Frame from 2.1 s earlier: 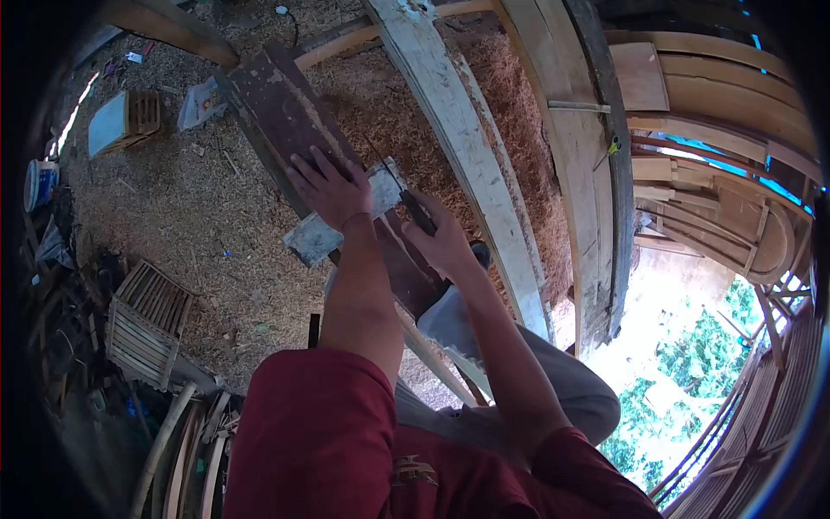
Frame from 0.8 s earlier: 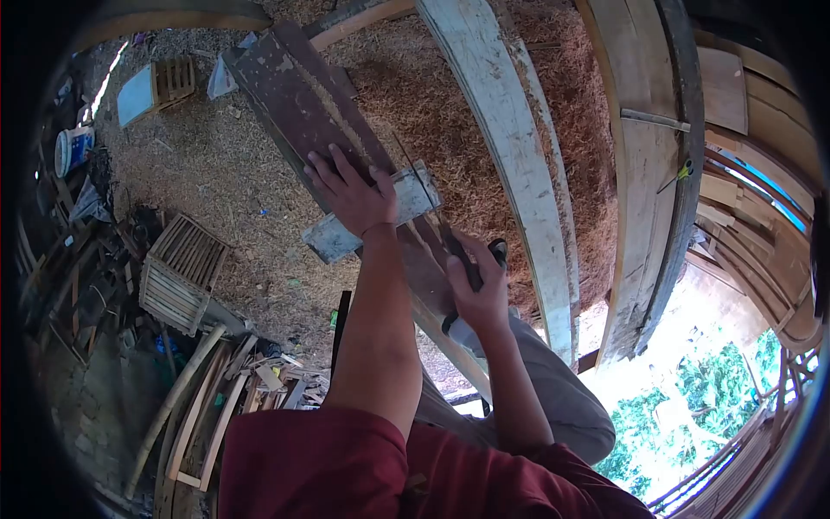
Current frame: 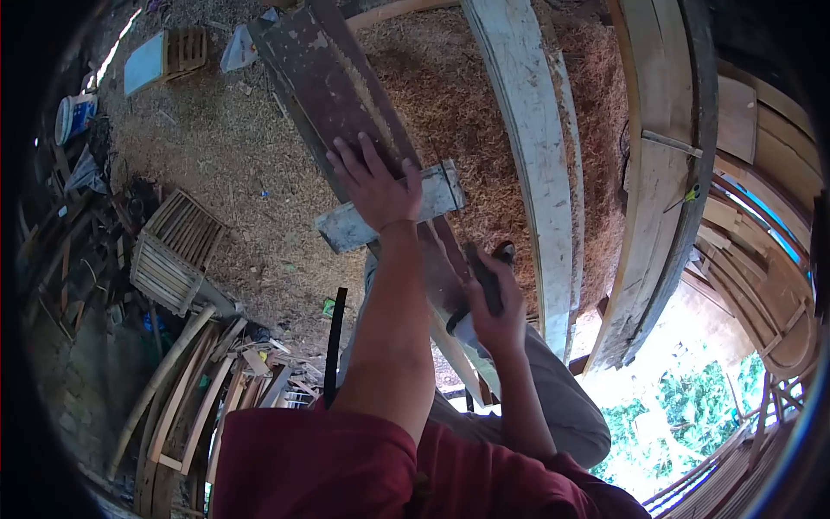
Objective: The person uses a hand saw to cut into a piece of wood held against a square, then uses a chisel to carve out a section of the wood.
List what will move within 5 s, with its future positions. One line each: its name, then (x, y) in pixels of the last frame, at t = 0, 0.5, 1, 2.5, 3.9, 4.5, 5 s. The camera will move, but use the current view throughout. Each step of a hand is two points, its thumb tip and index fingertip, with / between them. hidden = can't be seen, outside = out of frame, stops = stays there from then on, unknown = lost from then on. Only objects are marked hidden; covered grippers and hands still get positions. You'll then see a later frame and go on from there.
hand saw with dark handle: (467, 239) (462, 210) (452, 228) (446, 236) (456, 239) (464, 275) (469, 266)
right hand: (474, 283)/(480, 256) (475, 243)/(479, 220) (461, 255)/(468, 231) (451, 269)/(458, 242) (463, 270)/(470, 245) (477, 306)/(480, 281) (481, 298)/(483, 275)

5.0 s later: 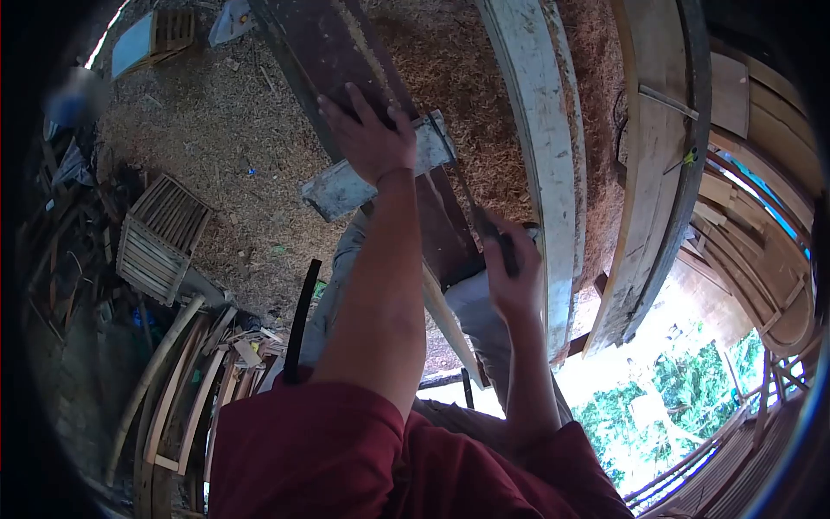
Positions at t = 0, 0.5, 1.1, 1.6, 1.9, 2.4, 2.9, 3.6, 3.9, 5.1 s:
hand saw with dark handle: (473, 205) (456, 165) (474, 205) (457, 168) (460, 190) (455, 170) (477, 215) (470, 204) (451, 164) (468, 183)
right hand: (489, 240)/(490, 215) (471, 197)/(472, 177) (486, 238)/(491, 213) (467, 196)/(472, 174) (471, 217)/(476, 195) (467, 204)/(474, 181) (490, 252)/(494, 229) (484, 241)/(489, 218) (468, 200)/(470, 181) (475, 224)/(484, 198)

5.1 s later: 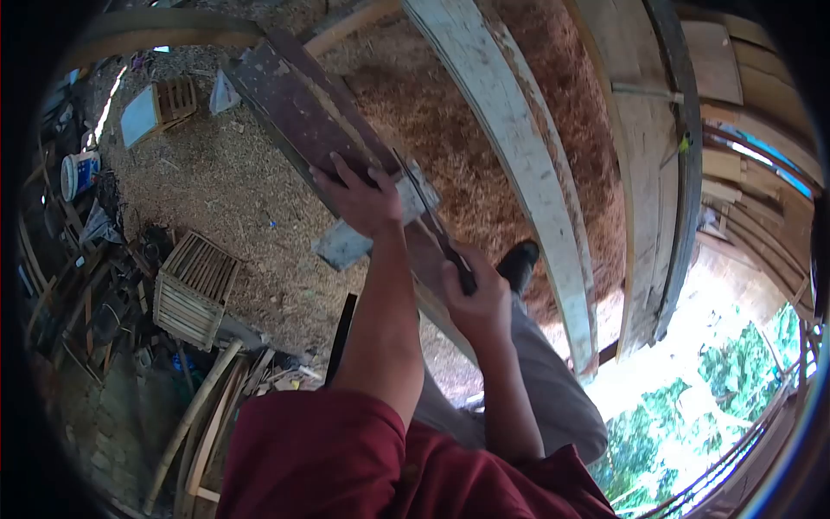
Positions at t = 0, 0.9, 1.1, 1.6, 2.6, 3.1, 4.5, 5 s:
hand saw with dark handle: (438, 231) (452, 243) (439, 223) (446, 236) (451, 248) (432, 203) (442, 215) (459, 264)
right hand: (448, 266)/(456, 242) (456, 277)/(462, 254) (440, 259)/(449, 235) (451, 275)/(457, 253) (457, 286)/(465, 264) (439, 240)/(447, 216) (449, 249)/(458, 226) (467, 307)/(476, 283)

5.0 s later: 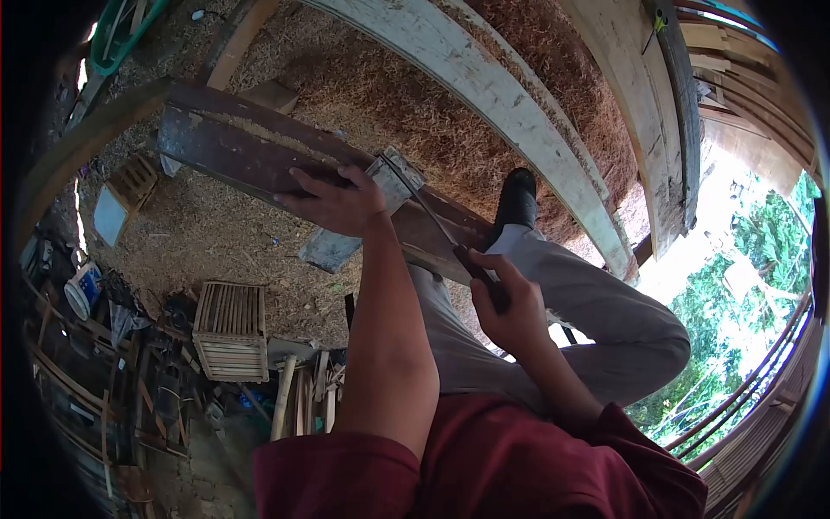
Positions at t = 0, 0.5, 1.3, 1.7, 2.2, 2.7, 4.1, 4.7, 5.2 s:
hand saw with dark handle: (450, 240) (418, 195) (432, 218) (438, 229) (429, 211) (426, 209) (431, 217) (418, 196) (451, 241)
right hand: (473, 285)/(475, 255) (444, 237)/(444, 211) (453, 252)/(452, 225) (460, 272)/(461, 240) (450, 240)/(450, 212) (447, 245)/(447, 216) (453, 253)/(454, 223) (438, 243)/(440, 213) (469, 289)/(471, 255)

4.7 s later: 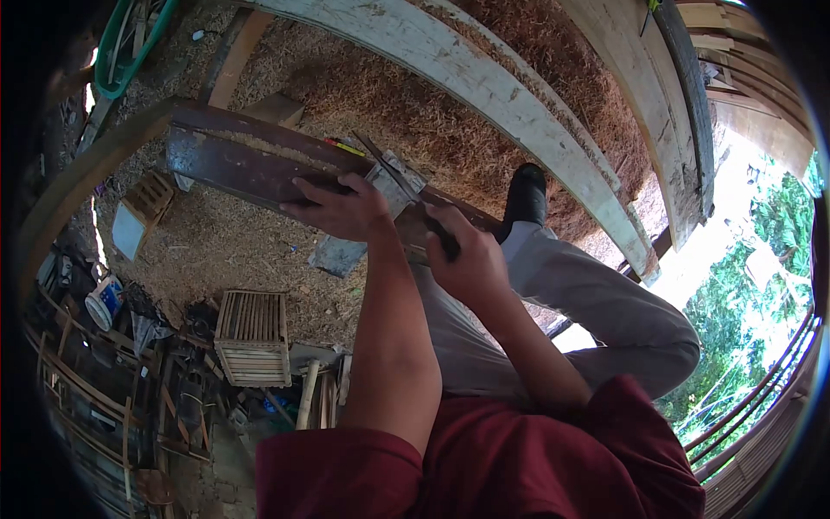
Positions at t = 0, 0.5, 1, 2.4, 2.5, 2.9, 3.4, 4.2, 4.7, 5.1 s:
hand saw with dark handle: (414, 197) (448, 241) (421, 204) (420, 195) (439, 225) (449, 240) (417, 200) (443, 237) (427, 207) (423, 204)
right hand: (436, 244)/(437, 213) (469, 288)/(469, 254) (441, 240)/(441, 210) (439, 242)/(442, 214) (455, 264)/(458, 236) (466, 279)/(467, 248) (441, 251)/(441, 219) (465, 285)/(465, 256) (447, 243)/(447, 214) (441, 239)/(442, 210)

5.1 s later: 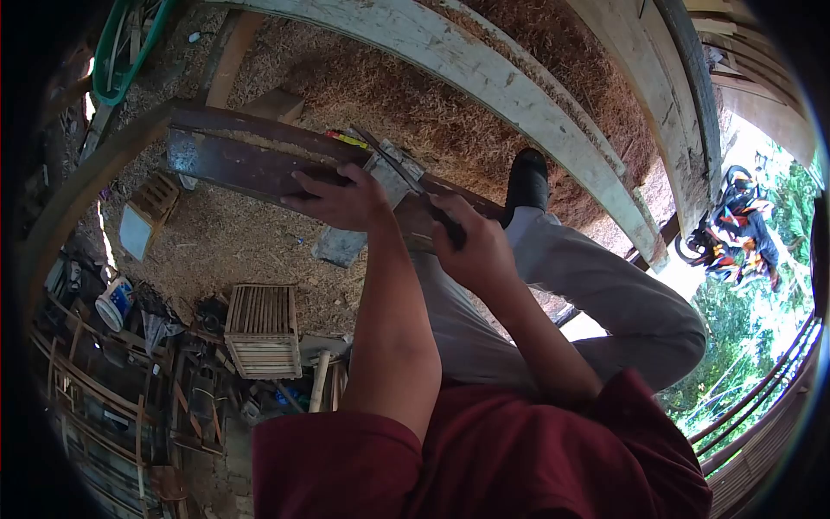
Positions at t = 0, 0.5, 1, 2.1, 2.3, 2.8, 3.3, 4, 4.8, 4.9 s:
hand saw with dark handle: (419, 192) (448, 231) (414, 187) (403, 165) (410, 161) (403, 187) (402, 190) (427, 205) (421, 197) (445, 218)
right hand: (438, 227)/(438, 197) (466, 266)/(465, 237) (434, 222)/(435, 192) (438, 220)/(435, 170) (438, 219)/(434, 164) (423, 220)/(422, 178) (423, 220)/(429, 190) (442, 231)/(455, 241) (441, 220)/(456, 237) (463, 252)/(478, 266)

